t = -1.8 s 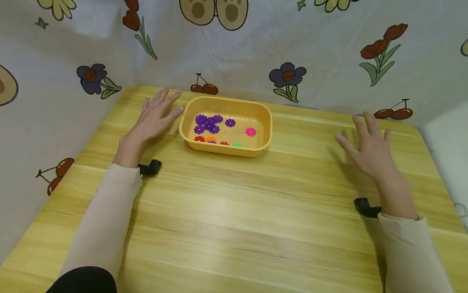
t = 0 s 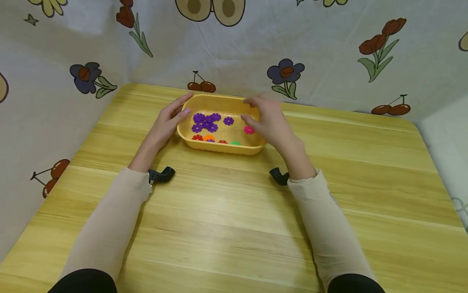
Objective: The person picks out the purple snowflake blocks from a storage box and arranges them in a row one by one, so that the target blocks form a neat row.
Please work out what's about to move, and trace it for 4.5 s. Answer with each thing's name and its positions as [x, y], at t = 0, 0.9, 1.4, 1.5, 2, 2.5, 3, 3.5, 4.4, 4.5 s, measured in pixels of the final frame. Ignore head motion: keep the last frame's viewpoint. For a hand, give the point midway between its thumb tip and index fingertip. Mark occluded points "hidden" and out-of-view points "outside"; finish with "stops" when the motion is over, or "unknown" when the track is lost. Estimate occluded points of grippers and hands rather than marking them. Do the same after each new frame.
purple snowflake block: [229, 120] [228, 122] [227, 125] [227, 125] [228, 124] [229, 119] [241, 113] [265, 104] [286, 126] [286, 126]
right hand: [246, 110] [229, 123] [227, 125] [227, 126] [231, 122] [231, 119] [245, 113] [271, 104] [293, 116] [293, 113]

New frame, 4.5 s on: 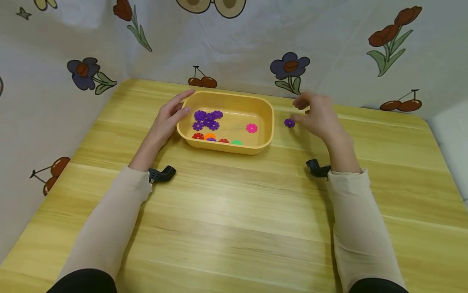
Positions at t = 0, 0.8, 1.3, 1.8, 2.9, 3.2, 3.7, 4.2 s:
purple snowflake block: [217, 115] [217, 115] [217, 115] [217, 115] [220, 120] [221, 120] [228, 112] [249, 108]
right hand: [297, 110] [265, 99] [238, 104] [217, 114] [220, 123] [221, 122] [226, 114] [248, 111]

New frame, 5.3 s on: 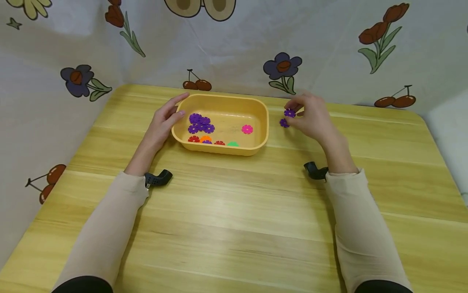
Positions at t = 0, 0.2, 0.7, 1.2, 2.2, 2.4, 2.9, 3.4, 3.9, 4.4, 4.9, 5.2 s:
purple snowflake block: [290, 112] [296, 117] [297, 122] stops
right hand: [291, 114] [296, 118] [297, 124] [290, 111] [242, 105] [234, 104] [215, 114] [207, 126] stops

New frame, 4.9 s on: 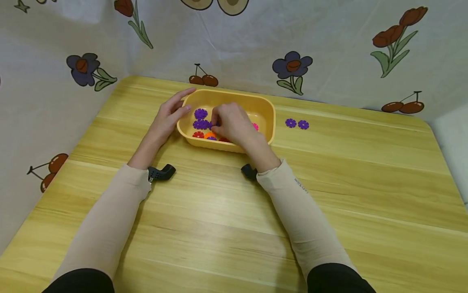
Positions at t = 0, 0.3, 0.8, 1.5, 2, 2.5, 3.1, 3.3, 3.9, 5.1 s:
purple snowflake block: [215, 123] [217, 121] [221, 116] [239, 113] [254, 113] [271, 108] [310, 110] [313, 113] [317, 124] hidden
right hand: [214, 128] [216, 125] [220, 117] [238, 114] [255, 113] [272, 107] [310, 109] [315, 113] [318, 124] [290, 95]

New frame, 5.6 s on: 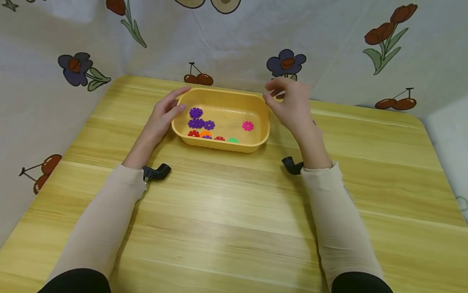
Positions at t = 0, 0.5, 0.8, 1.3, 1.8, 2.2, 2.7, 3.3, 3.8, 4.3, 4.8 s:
purple snowflake block: [209, 125] [209, 125] [209, 125] [208, 124] [207, 123] [207, 123] [209, 123] [213, 118] [221, 110] [237, 107] [270, 103]
right hand: [269, 90] [237, 98] [226, 102] [203, 116] [202, 122] [203, 123] [207, 123] [211, 117] [220, 109] [238, 106] [272, 101]

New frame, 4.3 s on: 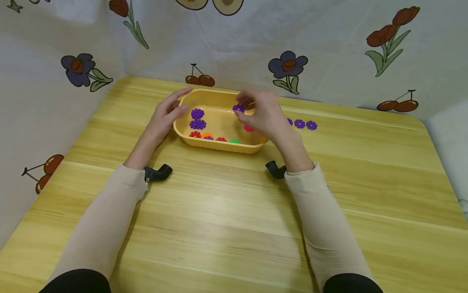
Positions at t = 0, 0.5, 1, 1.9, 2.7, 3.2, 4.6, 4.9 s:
purple snowflake block: [238, 108] [271, 104] [298, 109] [325, 125] stops
right hand: [239, 108] [273, 103] [300, 107] [327, 123] [316, 108] [292, 100] [218, 103] [206, 111]

